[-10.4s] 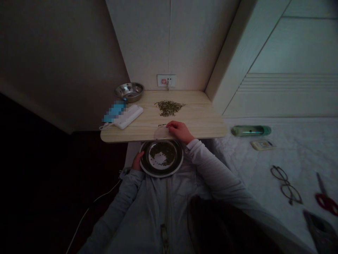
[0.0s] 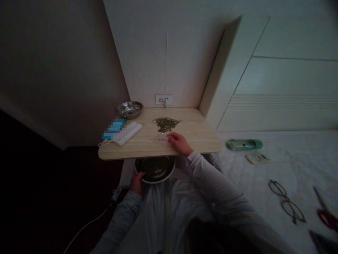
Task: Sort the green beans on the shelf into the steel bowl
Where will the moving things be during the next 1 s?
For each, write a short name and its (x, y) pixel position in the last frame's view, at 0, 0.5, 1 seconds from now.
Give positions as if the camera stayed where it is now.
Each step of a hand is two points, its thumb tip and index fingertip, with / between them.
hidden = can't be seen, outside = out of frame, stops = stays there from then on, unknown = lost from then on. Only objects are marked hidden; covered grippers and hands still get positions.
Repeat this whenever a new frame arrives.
clear plastic protractor: (161, 139) (167, 133) (168, 133)
right hand: (170, 139)/(166, 137) (175, 134)/(173, 132) (177, 133)/(175, 132)

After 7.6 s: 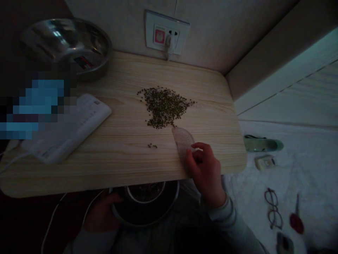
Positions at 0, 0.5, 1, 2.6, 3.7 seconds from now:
clear plastic protractor: (184, 143) (190, 141) (196, 127) (170, 148) (169, 148)
left hand: (127, 200)/(129, 175) (129, 197)/(129, 174) (131, 198)/(135, 179) (132, 195)/(132, 180) (131, 194)/(132, 175)
right hand: (188, 153)/(191, 148) (196, 151)/(198, 147) (204, 135)/(204, 131) (184, 159)/(183, 152) (183, 158)/(181, 151)

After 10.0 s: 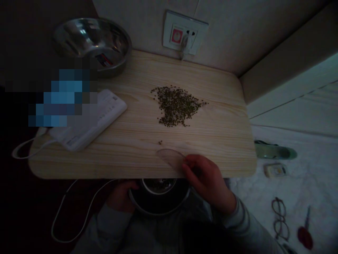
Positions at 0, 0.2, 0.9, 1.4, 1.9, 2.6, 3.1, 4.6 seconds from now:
steel bowl with green beans: (160, 194) (159, 194) (157, 194) (157, 194) (158, 194) (156, 194) (157, 194) (151, 193)
clear plastic protractor: (172, 159) (176, 151) (179, 144) (175, 135) (173, 137) (170, 146) (177, 151) (162, 151)
small bunch of green beans: (161, 143) (161, 143) (161, 143) (161, 143) (160, 143) (153, 151) (150, 152) (150, 152)
left hand: (141, 186)/(143, 174) (140, 186)/(143, 174) (139, 186)/(141, 175) (138, 186)/(138, 176) (139, 186)/(141, 173) (139, 187)/(139, 174) (139, 186)/(139, 173) (133, 185)/(132, 173)
right hand: (185, 169)/(184, 162) (187, 162)/(187, 157) (190, 156)/(190, 151) (192, 142)/(187, 134) (189, 140)/(183, 133) (186, 150)/(180, 143) (194, 159)/(190, 153) (174, 160)/(174, 153)

